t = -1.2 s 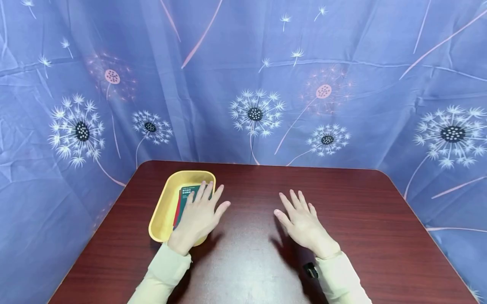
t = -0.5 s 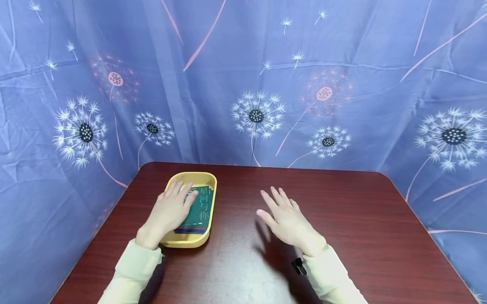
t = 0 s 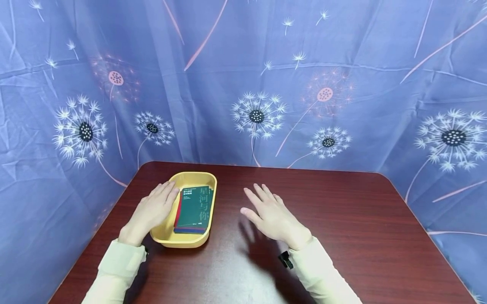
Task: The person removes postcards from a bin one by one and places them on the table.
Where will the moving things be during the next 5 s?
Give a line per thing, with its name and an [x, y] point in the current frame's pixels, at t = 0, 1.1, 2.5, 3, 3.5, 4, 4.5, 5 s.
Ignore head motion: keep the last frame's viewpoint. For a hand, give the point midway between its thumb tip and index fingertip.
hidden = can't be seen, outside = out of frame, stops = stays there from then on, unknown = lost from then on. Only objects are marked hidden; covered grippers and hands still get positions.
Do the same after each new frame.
green postcard with thin script and small white text: [194, 208] [194, 208] [194, 208] [194, 208] [187, 207] stops
left hand: [178, 186] [168, 196] stops
right hand: [246, 200] [195, 202] [189, 201] [190, 197] [189, 199] [194, 200] [194, 196] [197, 191]

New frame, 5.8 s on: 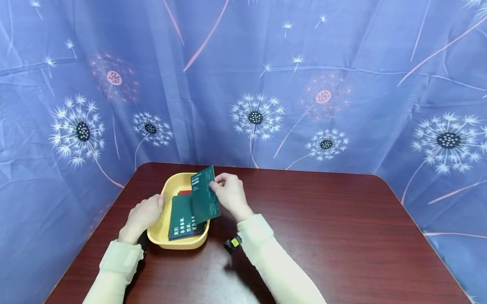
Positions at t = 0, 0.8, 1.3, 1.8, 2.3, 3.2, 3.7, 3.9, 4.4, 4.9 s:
green postcard with thin script and small white text: [205, 195] [238, 205] [238, 211] [235, 213] stops
right hand: [214, 183] [252, 196] [249, 203] [248, 204] [252, 205] [253, 202] [236, 202] [229, 202] [203, 202] [187, 211]

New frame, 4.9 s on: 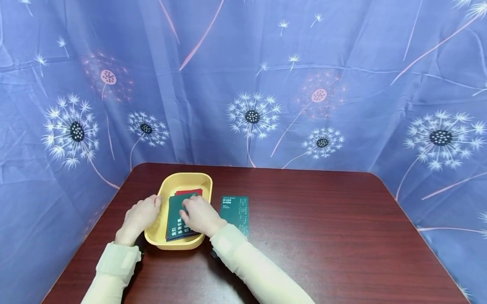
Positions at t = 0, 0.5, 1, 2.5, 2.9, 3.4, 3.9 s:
green postcard with bold white text at one end: [178, 217] [178, 217] [177, 216] [181, 207] [194, 205] [223, 205] [240, 206]
right hand: [185, 211] [187, 206] [183, 208] [192, 186] [205, 191] [236, 193] [254, 196]

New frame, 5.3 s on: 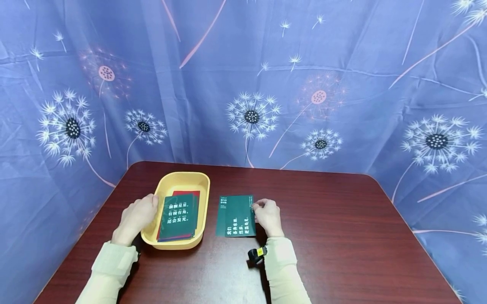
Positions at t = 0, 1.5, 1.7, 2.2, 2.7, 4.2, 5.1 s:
green postcard with three centered white text lines: [178, 216] [178, 216] [178, 216] [178, 216] [178, 216] [178, 210] [196, 191]
right hand: [256, 205] [232, 198] [222, 198] [193, 206] [181, 212] [187, 201] [207, 182]

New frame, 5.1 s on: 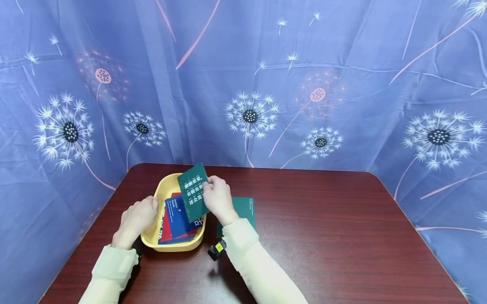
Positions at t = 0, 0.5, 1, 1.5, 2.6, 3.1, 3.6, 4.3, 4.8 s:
green postcard with three centered white text lines: [194, 193] [230, 196] [251, 207] [251, 215] [246, 216] [246, 221] stops
right hand: [206, 183] [242, 187] [263, 198] [264, 206] [262, 205] [266, 202] [244, 191] [182, 200] [182, 210]

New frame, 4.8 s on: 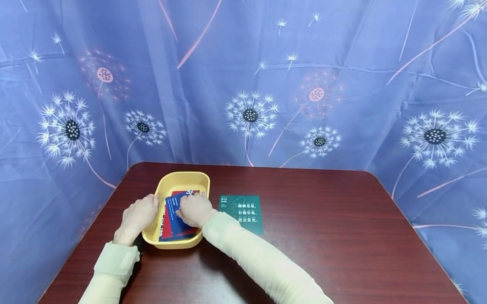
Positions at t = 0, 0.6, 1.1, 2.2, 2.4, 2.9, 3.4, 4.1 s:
blue postcard with white characters: [179, 216] [180, 214] [180, 211] [183, 203] [188, 198] [222, 193] [249, 207] [259, 212]
right hand: [183, 208] [180, 207] [182, 198] [189, 191] [195, 184] [232, 181] [260, 197] [270, 204]

